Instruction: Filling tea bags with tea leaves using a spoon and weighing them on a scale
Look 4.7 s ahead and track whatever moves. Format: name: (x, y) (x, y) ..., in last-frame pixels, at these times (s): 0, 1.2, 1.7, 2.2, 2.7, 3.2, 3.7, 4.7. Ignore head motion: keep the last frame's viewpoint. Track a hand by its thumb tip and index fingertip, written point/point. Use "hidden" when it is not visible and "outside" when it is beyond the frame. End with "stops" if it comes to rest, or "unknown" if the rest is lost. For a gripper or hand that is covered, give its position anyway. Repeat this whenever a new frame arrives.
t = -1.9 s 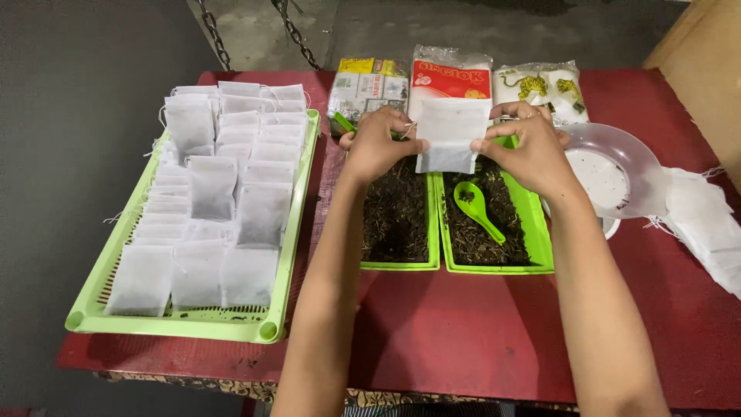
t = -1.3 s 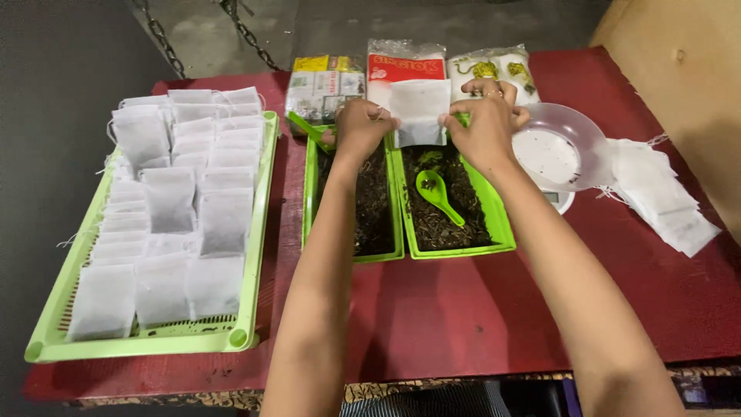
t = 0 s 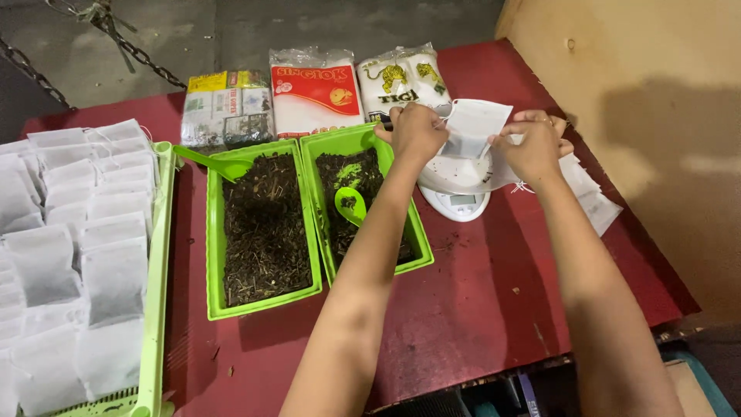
white drawstring tea bag: (472, 130) (467, 126) (467, 124) (472, 129) (472, 114) (377, 110) (190, 144) outside
left hand: (441, 130)/(443, 130) (436, 109)/(426, 100) (446, 102)/(436, 104) (462, 110)/(456, 100) (446, 107)/(446, 105) (349, 107)/(341, 105) (154, 141)/(135, 137) outside
right hand: (494, 143)/(498, 137) (506, 116)/(505, 111) (486, 111)/(491, 106) (492, 113)/(498, 107) (501, 113)/(504, 108) (402, 101)/(410, 98) (215, 133)/(225, 126) outside

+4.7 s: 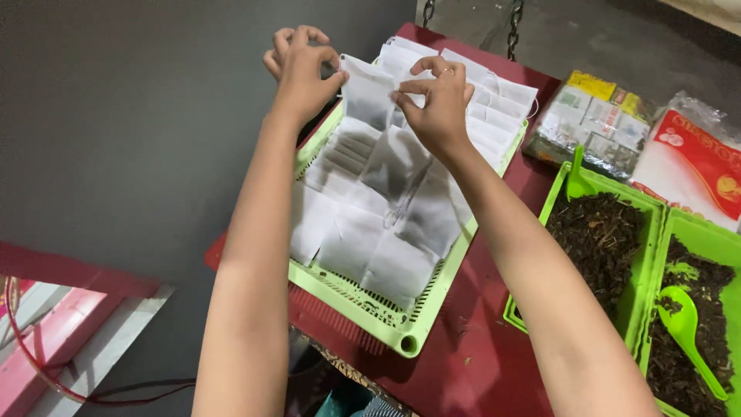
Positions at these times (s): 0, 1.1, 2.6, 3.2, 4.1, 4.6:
white drawstring tea bag: (369, 93) hidden hidden hidden (404, 114) (404, 114)
left hand: (347, 76)/(339, 77) (430, 91)/(425, 97) outside outside outside outside
right hand: (390, 94)/(394, 93) (490, 138)/(484, 131) outside outside outside outside

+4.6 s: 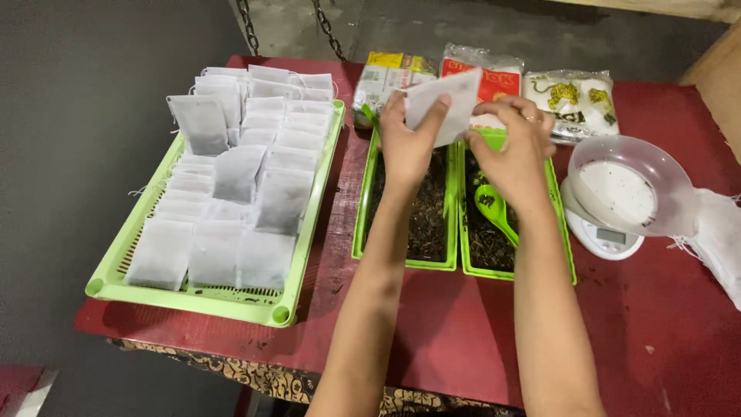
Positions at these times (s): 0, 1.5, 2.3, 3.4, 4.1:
white drawstring tea bag: (443, 107) (493, 146) (492, 149) (482, 135) (493, 143)
left hand: (446, 101)/(434, 95) (483, 148)/(487, 125) (476, 150)/(467, 142) (476, 137)/(466, 132) (483, 134)/(483, 114)
right hand: (469, 134)/(475, 115) (500, 134)/(506, 139) (500, 129)/(501, 142) (514, 124)/(505, 117) (504, 132)/(505, 125)

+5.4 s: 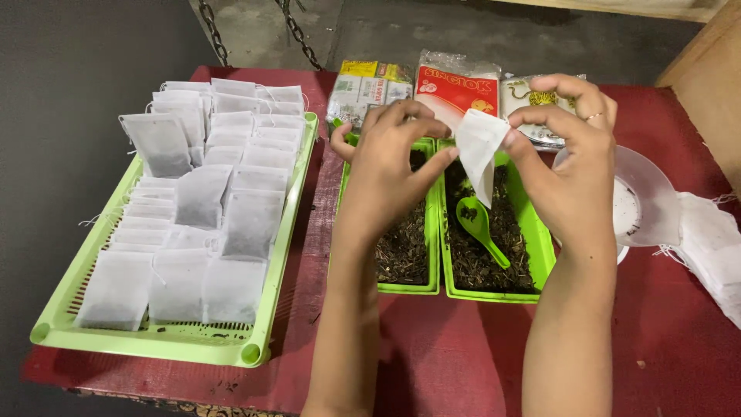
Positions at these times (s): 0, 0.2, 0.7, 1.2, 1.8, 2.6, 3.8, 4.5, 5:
white drawstring tea bag: (479, 151) (477, 159) (482, 141) (488, 126) (499, 122) (465, 138) (467, 138) (475, 150) (472, 143)
left hand: (456, 148)/(447, 140) (459, 160)/(454, 146) (489, 213)/(459, 114) (450, 170)/(440, 170) (409, 161)/(422, 160) (451, 127)/(451, 112) (452, 129)/(454, 118) (446, 184)/(449, 171) (466, 184)/(422, 137)
right hand: (505, 129)/(508, 123) (495, 134)/(495, 129) (518, 121)/(521, 118) (527, 121)/(530, 117) (551, 114)/(548, 105) (479, 154)/(483, 139) (479, 148)/(488, 113) (516, 153)/(514, 133) (507, 140)/(514, 125)

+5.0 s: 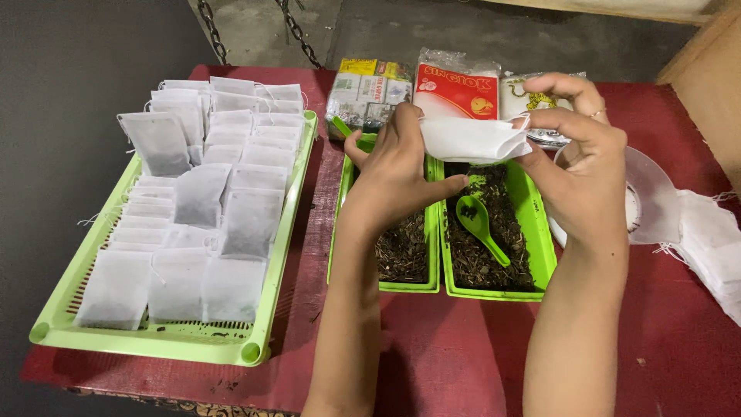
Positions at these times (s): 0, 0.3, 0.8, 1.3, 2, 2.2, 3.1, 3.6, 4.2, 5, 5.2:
white drawstring tea bag: (472, 140) (472, 142) (456, 143) (446, 139) (447, 138) (452, 142) (453, 155) (448, 155) (440, 151) (446, 155) (445, 156)
green plastic spoon: (479, 227) (479, 227) (479, 227) (478, 225) (489, 197) (491, 187) (476, 179) (504, 205) (500, 189) (503, 175) (497, 194)
left hand: (467, 182)/(421, 134) (481, 197)/(434, 75) (443, 161)/(441, 147) (423, 159)/(432, 137) (426, 156)/(432, 132) (430, 162)/(438, 138) (432, 182)/(438, 156) (429, 173)/(427, 161) (419, 169)/(429, 153) (422, 186)/(427, 156) (419, 183)/(426, 152)
right hand: (507, 138)/(515, 122) (507, 131)/(518, 118) (482, 161)/(489, 122) (472, 246)/(502, 244) (517, 198)/(522, 200) (510, 177)/(514, 168) (480, 176)/(478, 169) (503, 179)/(515, 189) (501, 164)/(517, 182) (507, 169)/(507, 166) (499, 183)/(501, 182)

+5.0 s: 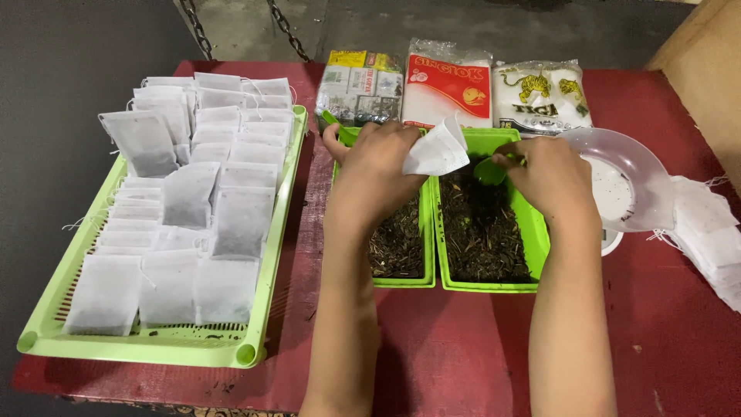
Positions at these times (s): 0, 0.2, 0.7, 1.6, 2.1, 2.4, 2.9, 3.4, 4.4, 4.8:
white drawstring tea bag: (437, 149) (436, 150) (438, 152) (442, 170) (438, 182) (450, 188) (451, 165) (445, 147) (447, 140) (468, 130)
green plastic spoon: (496, 168) (490, 187) (483, 207) (509, 206) (536, 167) (532, 163) (519, 144) (534, 112) (499, 235) (492, 238)
left hand: (414, 181)/(417, 151) (411, 178)/(417, 146) (414, 182)/(419, 152) (405, 182)/(415, 185) (399, 192)/(406, 206) (424, 201)/(428, 202) (459, 202)/(435, 184) (453, 170)/(431, 151) (442, 168)/(427, 148) (454, 165)/(440, 135)
right hand: (500, 161)/(499, 158) (492, 176)/(494, 174) (489, 183)/(490, 197) (523, 166)/(513, 188) (597, 120)/(572, 142) (586, 119)/(562, 141) (550, 132)/(533, 140) (590, 117)/(571, 119) (533, 203)/(532, 218) (459, 170)/(471, 134)

